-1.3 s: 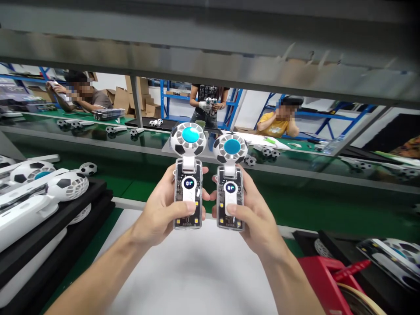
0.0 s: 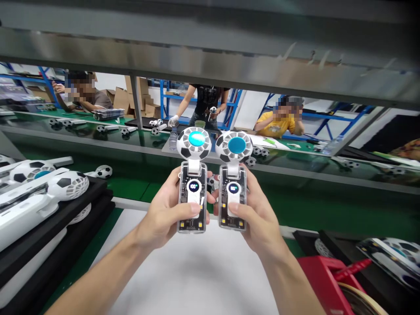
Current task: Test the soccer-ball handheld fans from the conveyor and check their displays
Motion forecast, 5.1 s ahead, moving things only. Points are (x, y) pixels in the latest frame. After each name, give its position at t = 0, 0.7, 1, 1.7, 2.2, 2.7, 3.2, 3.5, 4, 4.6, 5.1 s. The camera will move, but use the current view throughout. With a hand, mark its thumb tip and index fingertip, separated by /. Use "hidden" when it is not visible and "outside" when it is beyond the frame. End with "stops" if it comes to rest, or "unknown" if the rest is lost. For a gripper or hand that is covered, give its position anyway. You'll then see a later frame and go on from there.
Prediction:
soccer-ball handheld fan: (194, 180) (190, 193) hidden (195, 202) (200, 207) (206, 211) stops
soccer-ball handheld fan: (233, 180) (259, 195) (272, 202) (258, 203) (277, 205) stops
soccer-ball handheld fan: (199, 189) (199, 189) (199, 189) (199, 189) (199, 189) (225, 190) (173, 195) (171, 205) (183, 201) (186, 185) (187, 182)
soccer-ball handheld fan: (261, 194) (261, 194) (261, 194) (261, 194) (273, 197) (274, 194) (274, 187) (227, 210) (223, 209) (239, 176) (240, 179)

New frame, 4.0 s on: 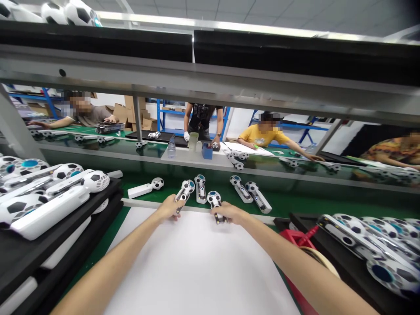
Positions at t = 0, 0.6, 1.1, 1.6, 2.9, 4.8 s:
soccer-ball handheld fan: (183, 194) (187, 168) (188, 164) (190, 165) (188, 166) hidden
soccer-ball handheld fan: (217, 207) (225, 173) (227, 176) (223, 180) (226, 179) (257, 179)
left hand: (185, 198)/(184, 200) (177, 173)/(191, 169) (196, 184)/(191, 171) (197, 186)/(193, 170) (200, 187)/(194, 172) unknown
right hand: (211, 205)/(212, 208) (229, 173)/(221, 163) (218, 185)/(221, 161) (213, 187)/(217, 162) (214, 186)/(215, 163) (236, 173)/(241, 171)

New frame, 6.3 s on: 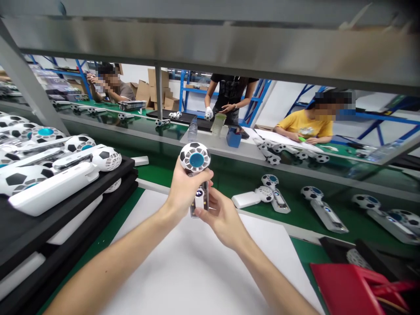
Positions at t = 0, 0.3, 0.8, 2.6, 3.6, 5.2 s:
soccer-ball handheld fan: (198, 178) (194, 174) (182, 166) hidden hidden (269, 199)
soccer-ball handheld fan: (253, 198) (253, 198) (271, 198) (329, 157) (274, 169) (313, 167)
soccer-ball handheld fan: (207, 177) (207, 177) (207, 177) (226, 165) (226, 160) (222, 162)
left hand: (214, 171)/(199, 161) (206, 168)/(195, 158) (186, 159)/(181, 157) (213, 169)/(225, 171) (236, 191)/(223, 152) (222, 168)/(213, 162)
right hand: (193, 207)/(195, 195) (204, 204)/(201, 190) (244, 199)/(249, 197) (350, 171)/(325, 166) (265, 189)/(266, 155) (296, 172)/(300, 164)

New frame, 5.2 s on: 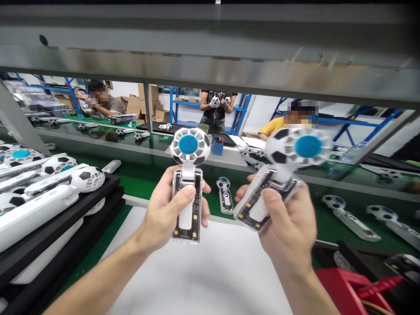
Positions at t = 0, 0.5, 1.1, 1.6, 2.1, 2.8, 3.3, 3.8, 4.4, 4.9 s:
soccer-ball handheld fan: (279, 179) (274, 183) (271, 186) (238, 189) (241, 192) hidden hidden hidden (296, 199) (296, 199)
soccer-ball handheld fan: (188, 185) (84, 198) (175, 183) (183, 183) (219, 199) stops
soccer-ball handheld fan: (150, 195) (150, 195) (150, 195) (150, 195) (242, 213) outside hidden hidden (305, 185) (250, 178)
soccer-ball handheld fan: (112, 166) (112, 166) (112, 166) (112, 166) (112, 166) (147, 181) (178, 181) (177, 171) (215, 172) (206, 176)
left hand: (198, 186)/(191, 179) (130, 174)/(119, 185) (184, 183)/(178, 178) (184, 182)/(180, 178) (220, 210)/(216, 200) (152, 173)/(147, 170) (173, 166)/(163, 158) (175, 168)/(174, 169) (192, 177)/(205, 166) (216, 201)/(210, 174)

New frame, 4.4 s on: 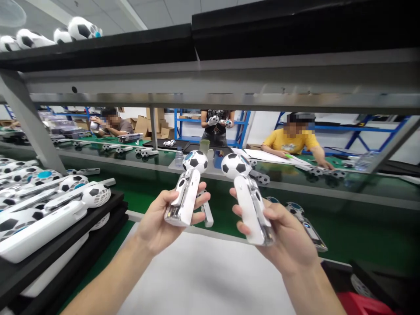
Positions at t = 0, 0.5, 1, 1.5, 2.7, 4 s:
soccer-ball handheld fan: (246, 194) (221, 191) (217, 193) (221, 195) (252, 205) (235, 208)
soccer-ball handheld fan: (187, 186) (179, 184) (173, 183) (178, 186) (159, 184) (180, 202)
left hand: (183, 190)/(196, 180) (202, 212)/(201, 188) (202, 216)/(198, 184) (201, 207)/(201, 188) (184, 193)/(179, 183) (180, 206)/(184, 198)
right hand: (258, 205)/(240, 190) (226, 216)/(229, 184) (224, 221)/(224, 193) (225, 212)/(222, 193) (248, 210)/(242, 192) (220, 209)/(226, 199)

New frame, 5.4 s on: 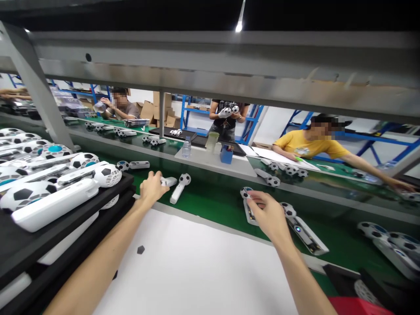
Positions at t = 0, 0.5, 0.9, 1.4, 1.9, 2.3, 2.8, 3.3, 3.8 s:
soccer-ball handheld fan: (249, 206) (273, 211) (273, 211) (273, 211) hidden hidden hidden hidden hidden
soccer-ball handheld fan: (164, 182) (182, 175) (221, 195) outside hidden hidden hidden hidden (186, 227)
soccer-ball handheld fan: (133, 164) (133, 164) (133, 164) (148, 170) (166, 166) (188, 177) (192, 194) (200, 173) (185, 167)
left hand: (167, 187)/(162, 179) (184, 177)/(178, 167) (201, 171)/(203, 177) (175, 171)/(171, 166) (174, 169)/(172, 164) (190, 177)/(186, 169) (194, 192)/(192, 195) (209, 180)/(190, 151) (193, 168)/(203, 177)
right hand: (249, 198)/(246, 194) (229, 203)/(231, 187) (217, 218)/(216, 190) (340, 183)/(316, 188) (378, 215)/(342, 195) (398, 270)/(326, 190) (354, 212)/(318, 179) (317, 228)/(285, 177) (210, 243)/(193, 204)

